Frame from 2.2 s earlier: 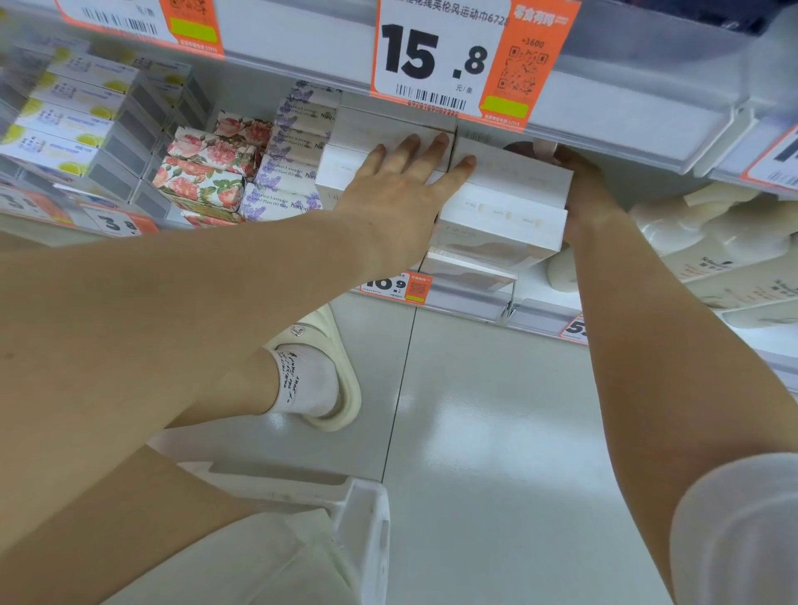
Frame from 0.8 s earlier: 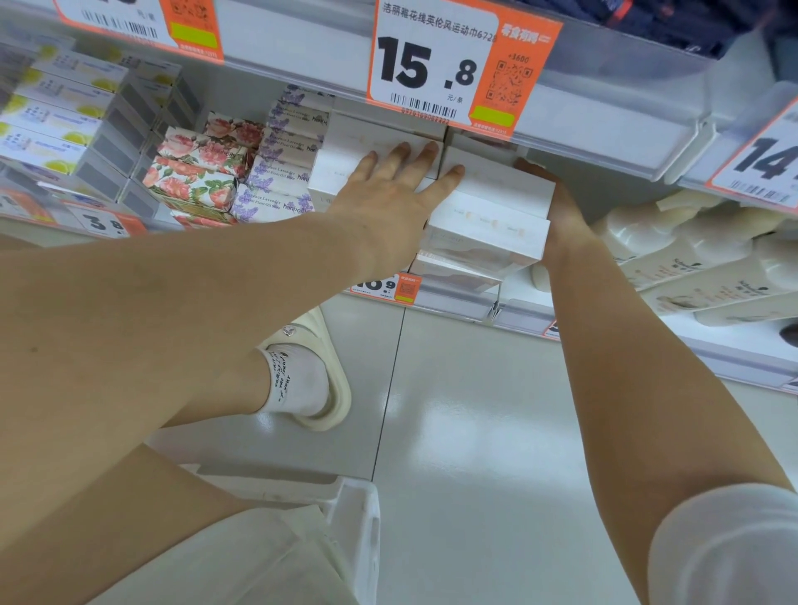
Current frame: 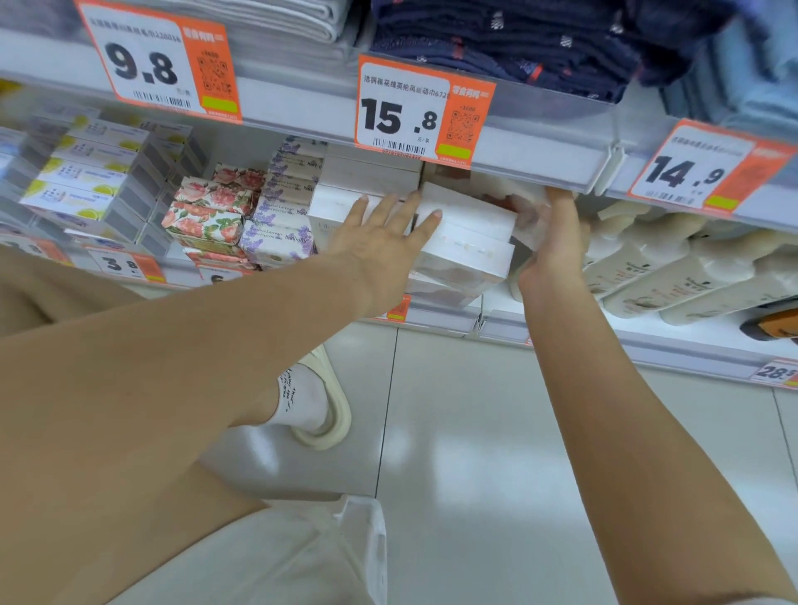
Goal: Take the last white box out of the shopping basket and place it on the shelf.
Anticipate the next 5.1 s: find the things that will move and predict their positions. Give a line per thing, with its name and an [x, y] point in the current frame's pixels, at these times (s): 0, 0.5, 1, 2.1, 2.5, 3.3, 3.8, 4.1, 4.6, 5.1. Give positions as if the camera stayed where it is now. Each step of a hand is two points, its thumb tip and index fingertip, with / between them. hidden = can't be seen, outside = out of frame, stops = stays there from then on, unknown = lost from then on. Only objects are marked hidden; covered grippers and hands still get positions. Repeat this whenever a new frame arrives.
white soap box with pink window: [521, 210] [557, 237] [577, 307] [570, 325] [553, 305] [576, 394] [542, 343] [532, 307] stops
pair of white soap boxes: [464, 237] [464, 237] [464, 237] [482, 230] [485, 233] [506, 387] [548, 355] stops
left hand: [392, 266]/[436, 198] [388, 296]/[444, 243] [426, 270]/[453, 221] [493, 265]/[485, 198] [475, 267]/[490, 188] [489, 410]/[494, 356] [514, 345]/[522, 307] [499, 299]/[537, 258] unknown
right hand: [541, 176]/[541, 199] [583, 217]/[580, 242] [627, 316]/[601, 320] [645, 324]/[593, 325] [615, 304]/[583, 306] [622, 404]/[598, 401] [583, 343]/[559, 346] [519, 329]/[533, 306] [528, 332]/[554, 311] [527, 330]/[552, 309]

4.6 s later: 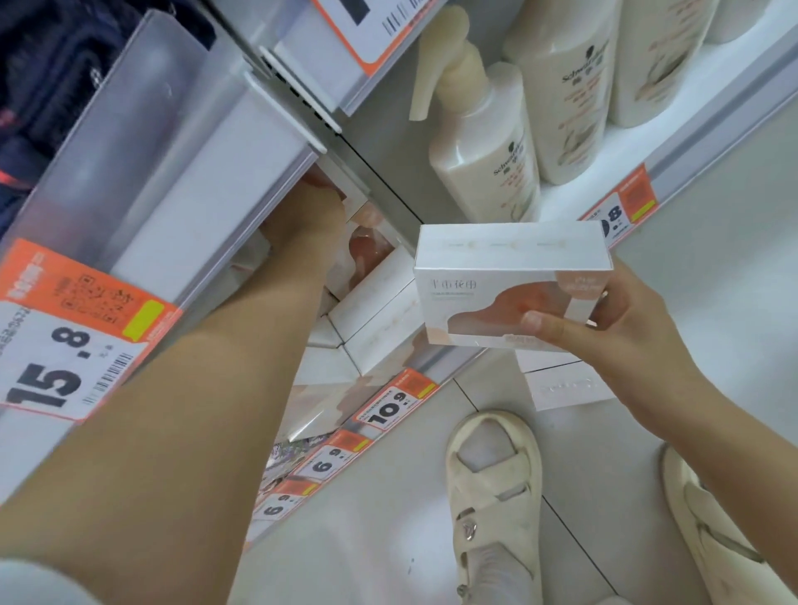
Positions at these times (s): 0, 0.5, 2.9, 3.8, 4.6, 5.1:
white soap box with pink window: [511, 284] [506, 286] [546, 374] [547, 334] [543, 325] [542, 324]
white soap box with pink window: [324, 195] [337, 183] [503, 304] [515, 264] [512, 251] [510, 250]
white soap box with pink window: hidden hidden [307, 196] [312, 176] [323, 163] [334, 150]
right hand: [528, 325]/[535, 255] [522, 325]/[530, 255] [614, 381]/[574, 280] [573, 372]/[558, 247] [581, 359]/[552, 246] [579, 361]/[554, 248]

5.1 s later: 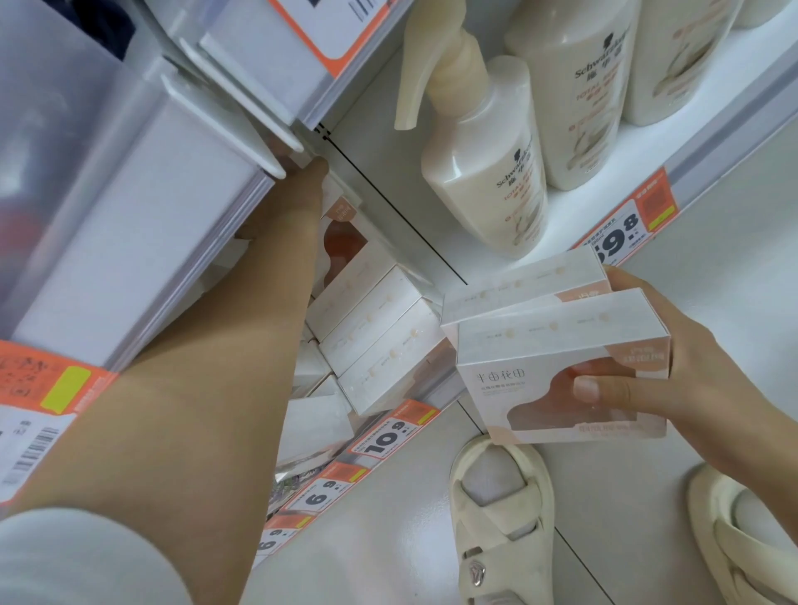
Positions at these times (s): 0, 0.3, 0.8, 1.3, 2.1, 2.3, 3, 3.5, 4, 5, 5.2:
white soap box with pink window: [561, 367] [561, 371] [570, 376] [566, 373] [555, 359] [554, 359] [550, 365] [556, 364] [523, 318] [537, 324] [534, 322]
white soap box with pink window: [524, 287] [525, 288] [532, 291] [527, 289] [520, 275] [519, 272] [519, 277] [524, 277] [507, 233] stops
white soap box with pink window: [312, 162] [352, 140] [403, 182] [404, 197] stops
white soap box with pink window: [343, 243] [343, 243] [338, 235] [334, 228] [343, 247] stops
white soap box with pink window: hidden hidden hidden hidden [305, 178] [322, 177] [315, 177] [318, 182] [314, 229] stops
left hand: [330, 156]/[315, 180] [362, 143]/[337, 138] [401, 160]/[380, 155] [310, 192]/[298, 221] [304, 191]/[277, 196] [306, 168]/[297, 181] [345, 189]/[325, 191] [300, 161]/[303, 176] [310, 153]/[303, 165] [328, 186]/[306, 207] [326, 183]/[289, 192]
right hand: [611, 423]/[571, 272] [617, 427]/[569, 272] [605, 426]/[581, 278] [592, 416]/[574, 279] [589, 420]/[567, 278] [585, 423]/[566, 273] [570, 411]/[565, 253] [579, 409]/[582, 267] [536, 360]/[552, 213] [557, 372]/[570, 230] [553, 366]/[561, 230]

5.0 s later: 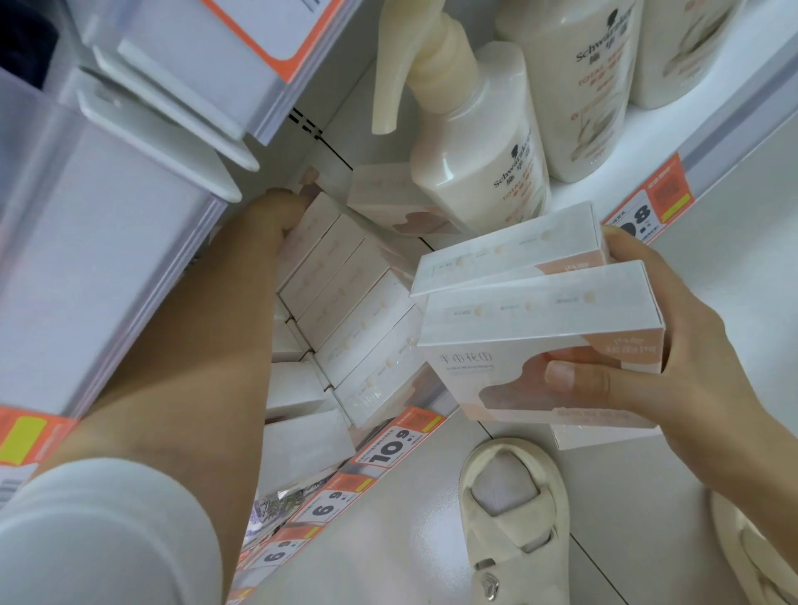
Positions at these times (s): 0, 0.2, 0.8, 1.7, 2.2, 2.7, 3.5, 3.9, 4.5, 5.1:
white soap box with pink window: [542, 343] [541, 339] [538, 344] [565, 353] [548, 361] [544, 364] [341, 298] [329, 283] [310, 260] [298, 274]
pair of white soap boxes: [598, 437] [598, 437] [598, 437] [598, 437] [598, 437] [598, 437] [598, 437] [598, 437] [598, 437] [635, 420]
white soap box with pink window: [509, 250] [507, 247] [506, 249] [550, 251] [528, 262] [513, 269] [279, 268] hidden hidden hidden
white soap box with pink window: [397, 200] [397, 200] [397, 200] [418, 195] [362, 195] [286, 196] hidden hidden hidden hidden
left hand: [321, 188]/[300, 209] [319, 185]/[282, 195] [346, 165]/[326, 186] [440, 202]/[411, 187] unknown
right hand: [567, 397]/[577, 235] [562, 390]/[567, 234] [564, 401]/[574, 236] [617, 419]/[627, 229] [599, 432]/[578, 250] [594, 448]/[565, 243] [338, 328]/[320, 223] [356, 296]/[335, 227] [607, 349]/[605, 283] [687, 472]/[604, 362]

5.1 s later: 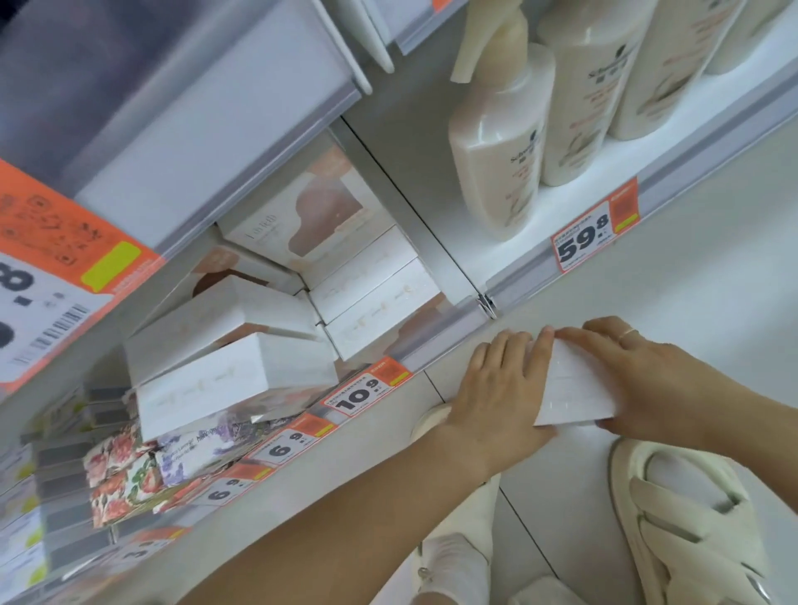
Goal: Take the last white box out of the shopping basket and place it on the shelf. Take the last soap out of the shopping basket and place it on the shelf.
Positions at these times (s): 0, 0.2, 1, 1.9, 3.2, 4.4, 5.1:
pair of white soap boxes: [571, 384] [546, 380] [337, 270] [353, 255] [383, 249] hidden hidden
pair of white soap boxes: [231, 362] [231, 362] [251, 342] [236, 338] [256, 339] hidden hidden
left hand: [553, 429]/[542, 327] [534, 427]/[496, 308] [242, 389]/[170, 315] [247, 376]/[165, 328] [257, 414]/[221, 385] outside outside
right hand: [602, 427]/[555, 336] [566, 437]/[523, 304] [381, 296]/[310, 194] [386, 291]/[356, 230] [417, 303]/[422, 266] unknown

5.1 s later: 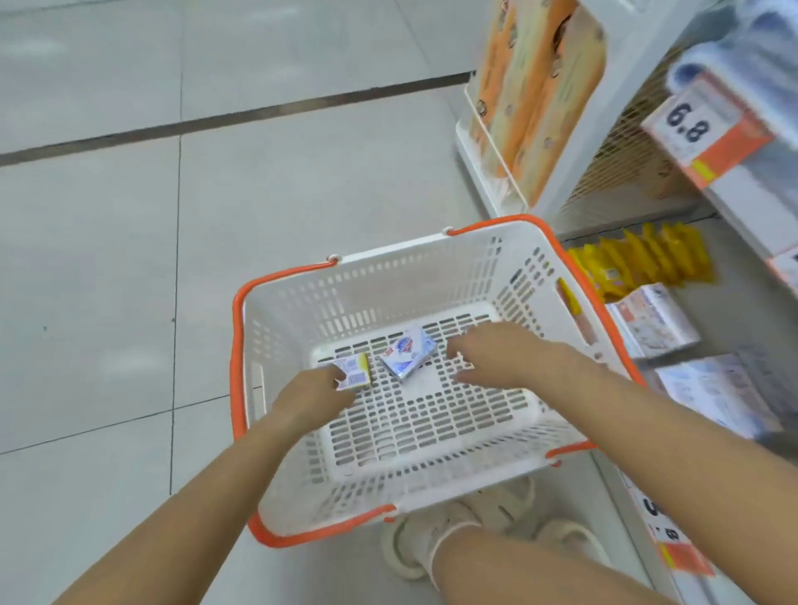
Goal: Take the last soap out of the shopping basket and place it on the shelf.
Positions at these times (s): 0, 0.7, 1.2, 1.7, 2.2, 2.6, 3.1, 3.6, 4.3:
yellow and white Safeguard soap box: [350, 371] [356, 390] [407, 358] [546, 302] [674, 355] [683, 371] [759, 372] [712, 323] [593, 349]
blue and white Safeguard soap box: [408, 352] [413, 370] [490, 334] outside outside outside outside outside [794, 463]
left hand: [353, 389]/[344, 370] [355, 390]/[344, 361] [385, 345]/[429, 350] [598, 317]/[710, 295] outside unknown
right hand: [453, 368]/[446, 348] [435, 369]/[416, 342] [495, 372]/[500, 318] outside outside outside outside outside outside

